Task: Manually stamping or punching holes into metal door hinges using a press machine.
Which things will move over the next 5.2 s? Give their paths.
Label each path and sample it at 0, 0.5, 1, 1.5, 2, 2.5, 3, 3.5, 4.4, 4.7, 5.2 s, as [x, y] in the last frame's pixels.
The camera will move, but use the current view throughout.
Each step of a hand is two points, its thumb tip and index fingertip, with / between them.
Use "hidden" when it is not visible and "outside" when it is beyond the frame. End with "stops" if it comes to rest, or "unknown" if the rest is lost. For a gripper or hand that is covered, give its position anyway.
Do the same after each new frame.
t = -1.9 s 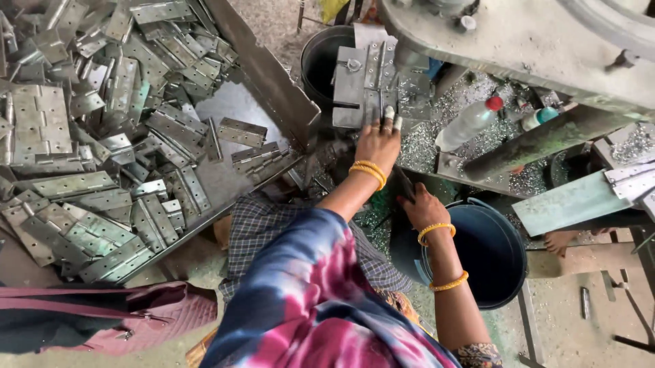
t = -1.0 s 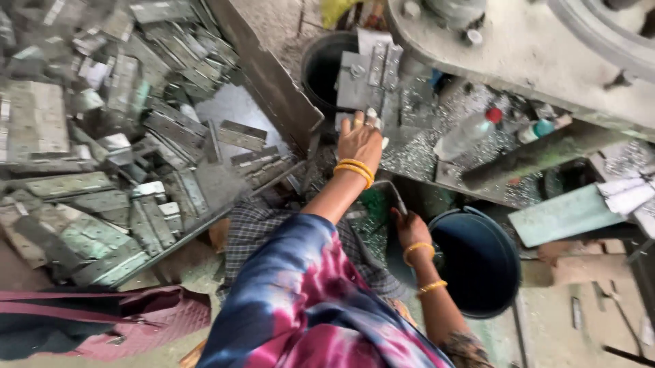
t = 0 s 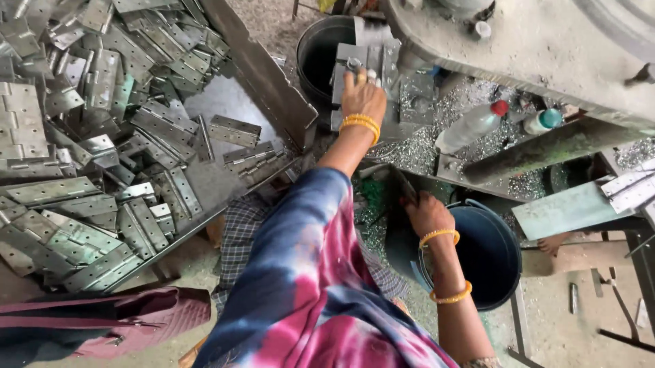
bent metal press lever: [405, 186] [402, 186] [403, 181] [392, 197] [397, 196] [399, 191] [406, 199] [409, 203] [414, 181] [412, 182] [409, 213]
steel door hinge: [380, 64] [380, 86] [378, 96] [370, 102] [378, 93] [378, 83] [373, 76] stops
steel door hinge: hidden hidden hidden hidden hidden hidden hidden hidden [206, 168] [206, 150] [290, 186]
left hand: [377, 94]/[372, 97] [378, 119]/[374, 105] [399, 114]/[395, 116] [374, 132]/[372, 126] [371, 119]/[367, 116] [375, 110]/[372, 111] [379, 103]/[376, 110] [361, 105]/[364, 85] [255, 166]/[226, 148] [229, 176]/[210, 163] [281, 195]/[283, 172]
right hand: [406, 199]/[418, 203] [403, 192]/[412, 200] [411, 184]/[411, 189] [391, 208]/[400, 214] [397, 210]/[404, 211] [398, 202]/[409, 208] [405, 210]/[418, 212] [417, 215]/[435, 215] [443, 197]/[449, 204] [438, 202]/[445, 208] [338, 220]/[342, 186]

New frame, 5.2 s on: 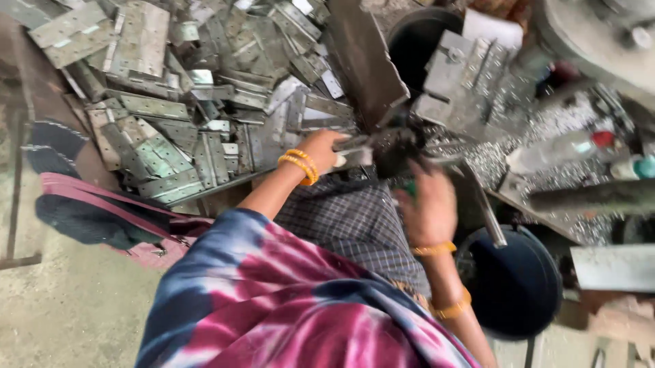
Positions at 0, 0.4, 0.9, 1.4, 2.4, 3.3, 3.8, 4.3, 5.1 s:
bent metal press lever: [483, 204] [483, 204] [469, 181] [463, 184] [455, 198] [460, 191] [453, 190] [459, 178] [452, 191]
steel door hinge: [483, 70] [483, 70] [483, 70] [494, 38] [498, 15] hidden hidden hidden hidden
steel door hinge: [351, 151] [419, 174] [471, 79] [470, 87] [476, 72] [475, 62] [468, 66] [468, 62] [472, 49]
left hand: [341, 157]/[348, 135] [417, 172]/[420, 161] [464, 107]/[464, 96] [463, 113]/[456, 112] [467, 108]/[466, 101] [465, 101]/[463, 97] [457, 91]/[455, 84] [446, 90]/[454, 76] [459, 72]/[459, 61]
right hand: [399, 194]/[414, 160] [405, 197]/[415, 170] [461, 192]/[481, 186] [458, 198]/[476, 198] [446, 211]/[458, 219] [453, 201]/[462, 210] [444, 200]/[456, 206] [447, 193]/[452, 198] [445, 201]/[454, 209]

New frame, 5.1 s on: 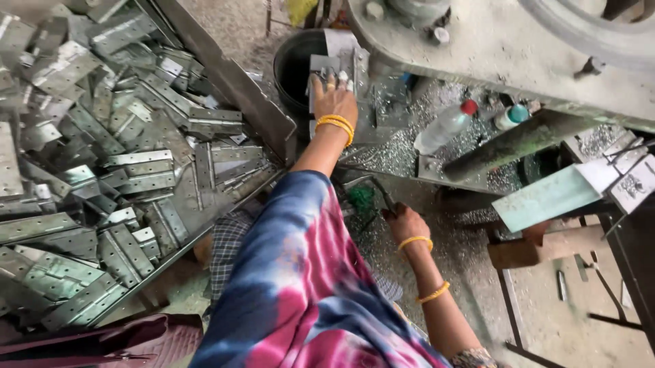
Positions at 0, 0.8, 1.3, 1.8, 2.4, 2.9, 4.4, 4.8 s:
bent metal press lever: [386, 197] [389, 184] [384, 183] [386, 199] [383, 196] [381, 215] [396, 184] [391, 186]
steel door hinge: [353, 71] [373, 140] [354, 115] [356, 115] [352, 91] [349, 82] [371, 79] [371, 79]
steel door hinge: hidden hidden hidden hidden hidden hidden [244, 155] [363, 127]
left hand: [350, 93]/[348, 83] [364, 149]/[369, 139] [355, 142]/[349, 136] [358, 140]/[352, 133] [353, 121]/[350, 119] [352, 106]/[345, 104] [238, 151]/[233, 139] [372, 157]/[370, 145]
right hand: [385, 207]/[396, 211] [384, 204]/[404, 196] [381, 201]/[399, 193] [386, 212]/[397, 215] [383, 216]/[393, 215] [381, 226]/[392, 227] [399, 196]/[414, 195] [389, 199]/[409, 188]

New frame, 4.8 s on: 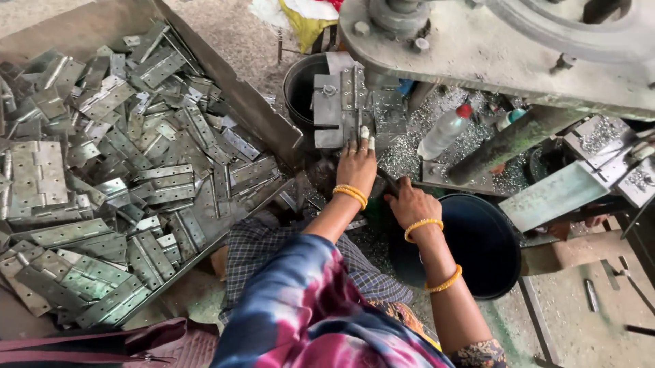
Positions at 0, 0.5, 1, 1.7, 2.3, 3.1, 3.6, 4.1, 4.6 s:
bent metal press lever: [388, 181] [389, 207] [409, 172] stops
blue checkered cloth: [268, 245] [268, 245] [268, 245] [313, 280] [343, 236] [371, 270] [337, 296] [342, 324] [391, 364]
left hand: [370, 157]/[368, 146] [357, 148]/[357, 147] [312, 186]/[298, 159] [329, 292]/[319, 251] [236, 162]/[251, 133] unknown
right hand: [388, 195]/[406, 185] [391, 225]/[401, 224] [383, 221]/[392, 199] [357, 284]/[355, 270] [410, 202]/[403, 183] [454, 314]/[438, 288] [348, 267]/[352, 245] [399, 225]/[399, 218] [465, 220]/[454, 212]

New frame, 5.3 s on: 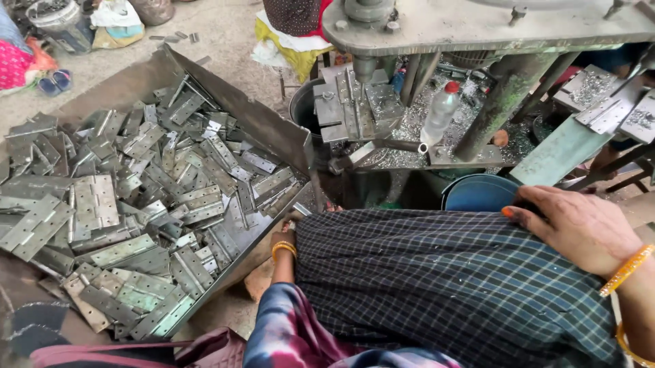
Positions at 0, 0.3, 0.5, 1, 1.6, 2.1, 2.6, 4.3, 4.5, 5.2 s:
blue checkered cloth: [440, 281] [391, 281] [382, 283] [369, 293] [371, 298] [380, 280] [353, 293] [404, 311] [408, 306] [372, 289]
left hand: [268, 216]/[257, 227] [249, 221]/[243, 238] [230, 213]/[224, 224] [214, 221]/[212, 187] [240, 213]/[243, 202] [206, 182]/[198, 178] [223, 235]/[210, 226] [251, 254]/[246, 244] [260, 256]/[256, 238] [240, 237]/[242, 229]
right hand: [514, 215]/[522, 205] [480, 216]/[493, 216] [490, 216]/[499, 216] [495, 220]/[502, 221] [511, 226]/[516, 221] [520, 237]/[523, 227] [504, 220]/[503, 211] unknown

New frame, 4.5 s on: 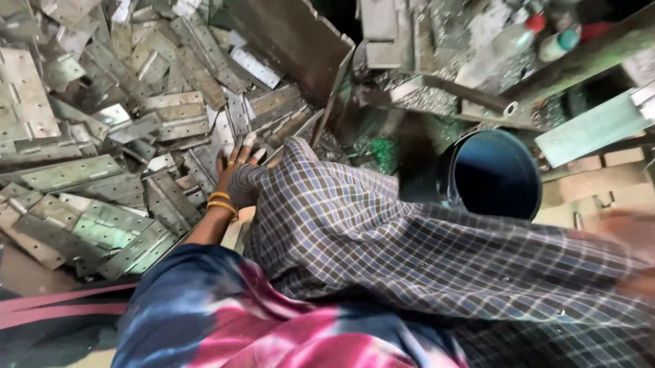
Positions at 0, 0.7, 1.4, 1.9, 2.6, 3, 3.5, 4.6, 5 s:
bent metal press lever: [469, 94] [469, 94] [419, 148] [405, 151] [415, 151] [410, 145] [413, 141] [409, 163] [412, 153]
steel door hinge: [413, 41] [413, 41] [400, 42] [389, 37] [395, 37] [388, 16] outside [396, 56] [388, 43]
blue checkered cloth: [409, 250] [377, 230] [400, 247] stops
left hand: [267, 181]/[262, 159] [245, 156]/[247, 146] [399, 71]/[387, 58] [398, 75]/[385, 64] [390, 67]/[385, 60] [383, 37]/[380, 23] [394, 38]/[388, 15] [396, 85]/[387, 85] [392, 81]/[385, 85]

